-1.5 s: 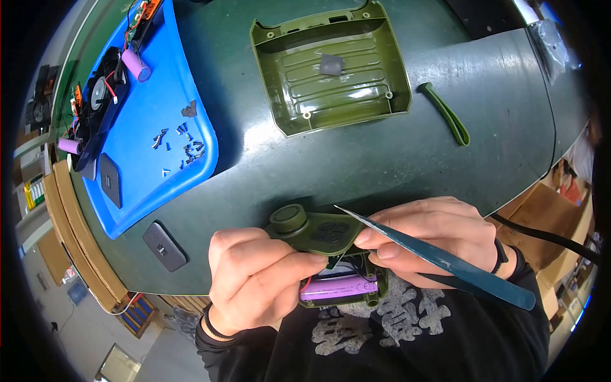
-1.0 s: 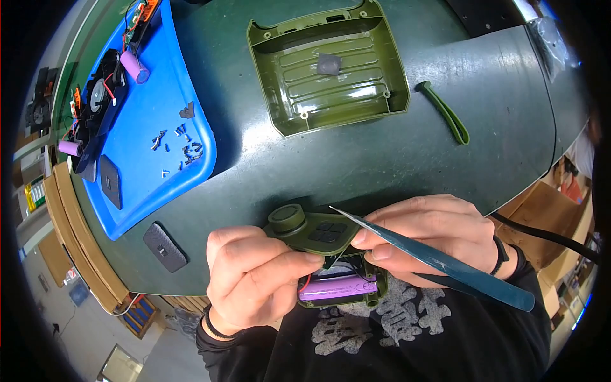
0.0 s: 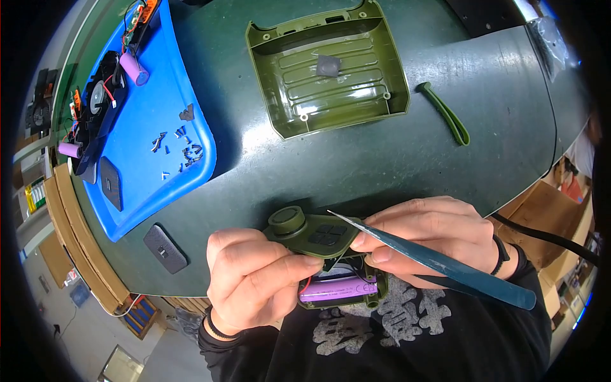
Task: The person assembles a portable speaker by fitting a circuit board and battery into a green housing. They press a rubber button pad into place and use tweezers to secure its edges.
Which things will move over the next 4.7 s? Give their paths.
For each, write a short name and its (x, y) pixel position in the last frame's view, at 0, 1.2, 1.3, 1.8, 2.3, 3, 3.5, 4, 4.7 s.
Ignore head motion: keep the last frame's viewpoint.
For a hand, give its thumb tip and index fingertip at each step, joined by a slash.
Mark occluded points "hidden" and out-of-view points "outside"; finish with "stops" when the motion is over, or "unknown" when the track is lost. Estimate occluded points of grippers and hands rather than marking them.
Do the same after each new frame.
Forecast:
blue-green metal tweezers: (437, 261) (438, 242) (439, 240) (425, 249) (420, 259) (410, 275) (407, 274) stops
green speaker housing with purple battery: (344, 285) (335, 285) (333, 284) (328, 287) (325, 287) (320, 291) (316, 291) (314, 287) (317, 284)
green control panel with knob and circuit board: (314, 234) (312, 229) (314, 230) (316, 232) (309, 235) (305, 240) (298, 242) stops
left hand: (307, 256)/(314, 257) (305, 261)/(296, 252) (304, 260)/(300, 254) (304, 263)/(306, 253) (315, 258)/(296, 196) (314, 273)/(304, 202) (299, 267)/(294, 201) (299, 273)/(288, 202) (303, 280)/(285, 205)
right hand: (378, 279)/(372, 249) (362, 255)/(365, 237) (363, 255)/(365, 238) (349, 259)/(347, 249) (354, 270)/(355, 253) (355, 281)/(352, 265) (340, 285)/(341, 263) (340, 286)/(340, 262) (350, 284)/(344, 255)

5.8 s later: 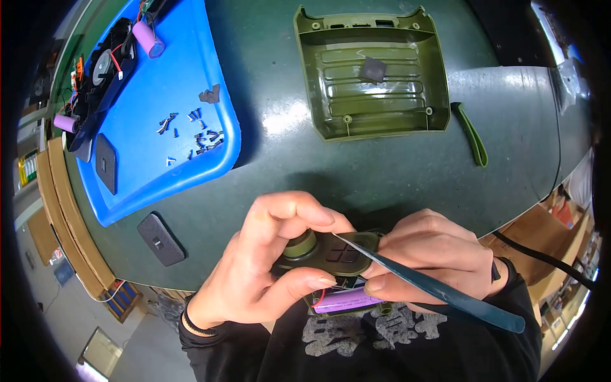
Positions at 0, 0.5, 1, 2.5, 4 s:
green speaker housing with purple battery: (348, 294) (347, 295) (348, 296) (336, 297) (338, 300)
left hand: (337, 291)/(310, 206) (337, 290)/(309, 209) (341, 296)/(309, 212) (328, 294)/(307, 207) (329, 308)/(305, 217)
right hand: (367, 298)/(371, 272) (368, 295)/(369, 275) (365, 288)/(365, 263) (351, 294)/(361, 275) (357, 301)/(359, 280)

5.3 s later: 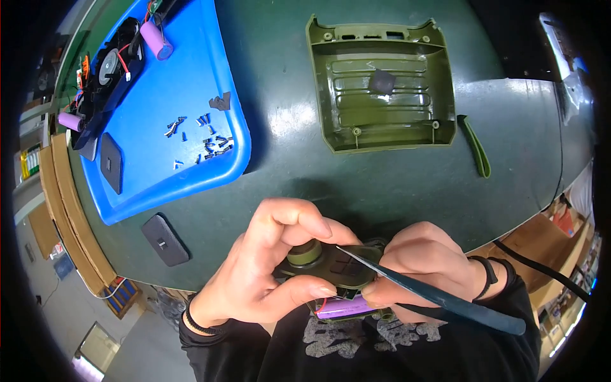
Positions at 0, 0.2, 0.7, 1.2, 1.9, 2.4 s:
blue-green metal tweezers: (432, 293) (499, 306) (540, 150) (511, 158) stops
green speaker housing with purple battery: (347, 302) (361, 304) (350, 308) (348, 308) (351, 312) (351, 301)
left hand: (341, 309)/(313, 229) (336, 296)/(312, 230) (325, 265)/(331, 229) (335, 286)/(336, 227) (345, 339)/(328, 323) (350, 315)/(320, 298)
right hand: (360, 300)/(369, 277) (413, 330)/(425, 317) (518, 206)/(539, 188) (452, 259)/(470, 247) (374, 326)/(391, 280) (371, 303)/(372, 287)

